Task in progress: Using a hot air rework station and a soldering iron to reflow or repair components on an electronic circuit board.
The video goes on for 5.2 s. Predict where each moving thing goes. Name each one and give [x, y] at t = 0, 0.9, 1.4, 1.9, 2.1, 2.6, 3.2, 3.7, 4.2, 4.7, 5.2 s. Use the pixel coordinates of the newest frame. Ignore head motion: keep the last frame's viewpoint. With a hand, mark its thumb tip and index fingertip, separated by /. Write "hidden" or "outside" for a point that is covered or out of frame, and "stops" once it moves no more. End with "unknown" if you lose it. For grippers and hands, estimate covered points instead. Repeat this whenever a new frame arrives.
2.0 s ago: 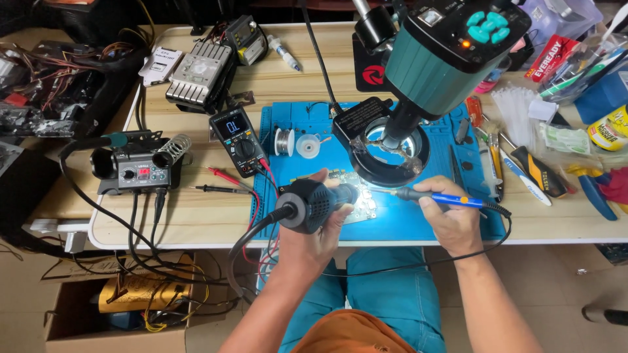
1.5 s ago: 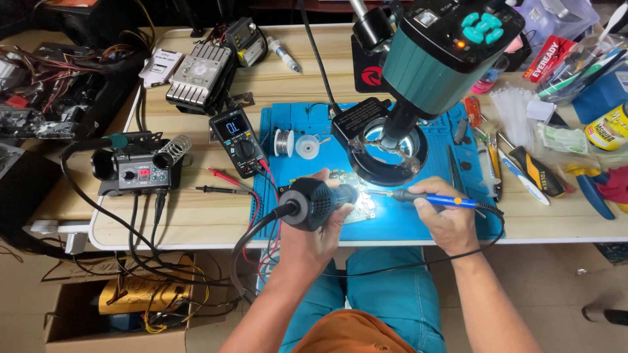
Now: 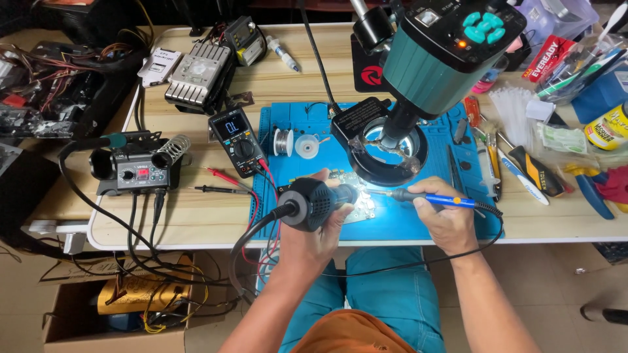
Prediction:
black hot air gun: [318, 201] [317, 201] [316, 199] [288, 246] [209, 293] [2, 296] [22, 187] [55, 179] [84, 171] [97, 171] [104, 185]
blue soldering iron: [438, 199] [440, 195] [438, 195] [457, 195] stops
left hand: [347, 204]/[323, 170] [345, 203]/[322, 168] [346, 203]/[324, 172] [327, 240]/[308, 202] [262, 281]/[243, 240] [12, 319]/outside outside/[12, 191] [38, 183]/[60, 181] [56, 173]/[71, 171] [58, 188]/[115, 187] [34, 253]/[49, 258]
right hand: [416, 193]/[410, 190] [416, 189]/[411, 184] [414, 189]/[409, 185] [440, 190]/[438, 180] [445, 188]/[443, 179] stops

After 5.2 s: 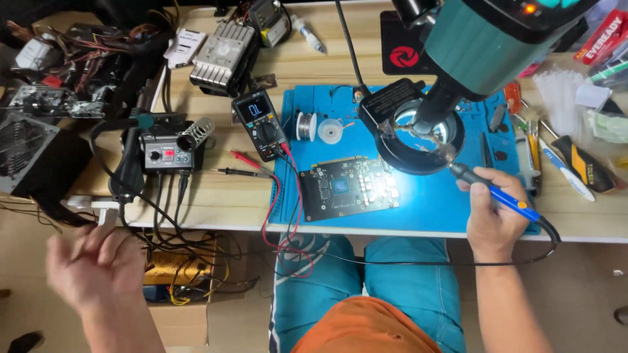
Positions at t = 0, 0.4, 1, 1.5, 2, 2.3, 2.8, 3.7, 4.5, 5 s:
blue soldering iron: [495, 191] [492, 192] [493, 193] [493, 192] [497, 188] [466, 191] [448, 191] [437, 200] [425, 200] [425, 196]
white desoldering wick spool: [331, 130] [331, 130] [331, 130] [334, 128] [352, 154] [366, 177] [367, 186] [345, 199] [340, 198] [346, 196]
left hand: [68, 231]/[81, 237] [258, 223]/[258, 217] [322, 140]/[330, 106] [339, 140]/[338, 130] [354, 145]/[365, 140] [386, 176]/[383, 164] [387, 186]/[383, 175] [362, 194]/[347, 174] [358, 190]/[345, 174] [367, 190]/[353, 173]
right hand: [478, 182]/[478, 171] [477, 183]/[477, 172] [475, 184]/[476, 172] [478, 183]/[478, 171] [483, 182]/[482, 162] [445, 180]/[454, 165] [418, 178]/[430, 168] [413, 190]/[424, 179] [410, 189]/[417, 174] [414, 190]/[417, 176]

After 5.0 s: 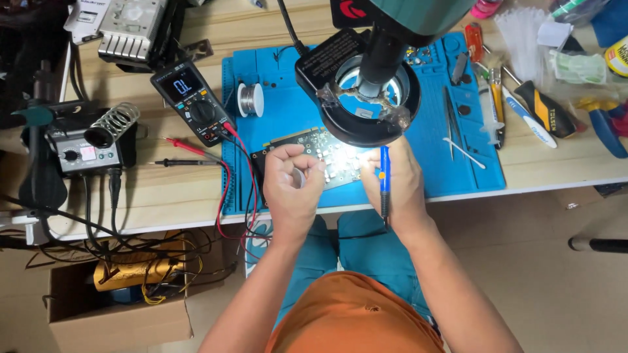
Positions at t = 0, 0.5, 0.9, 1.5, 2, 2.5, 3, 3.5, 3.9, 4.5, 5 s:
blue soldering iron: [385, 165] [392, 167] [401, 167] [401, 167] [403, 165] [401, 164] [402, 163] [404, 164] stops
white desoldering wick spool: [297, 176] [313, 174] [332, 168] [343, 171] [341, 171] [343, 173] [343, 171] [339, 173] stops
left hand: [320, 166]/[302, 149] [337, 166]/[325, 158] [354, 163]/[347, 160] [361, 164]/[360, 160] [361, 165]/[359, 162] [364, 164]/[364, 163] [365, 165]/[360, 163] [358, 166]/[358, 163] stops
right hand: [373, 159]/[374, 144] [372, 160]/[375, 145] [376, 158]/[388, 143] [375, 160]/[386, 144] [379, 158]/[387, 143] [376, 158]/[382, 144] [374, 156]/[382, 143] [375, 156]/[384, 144] stops

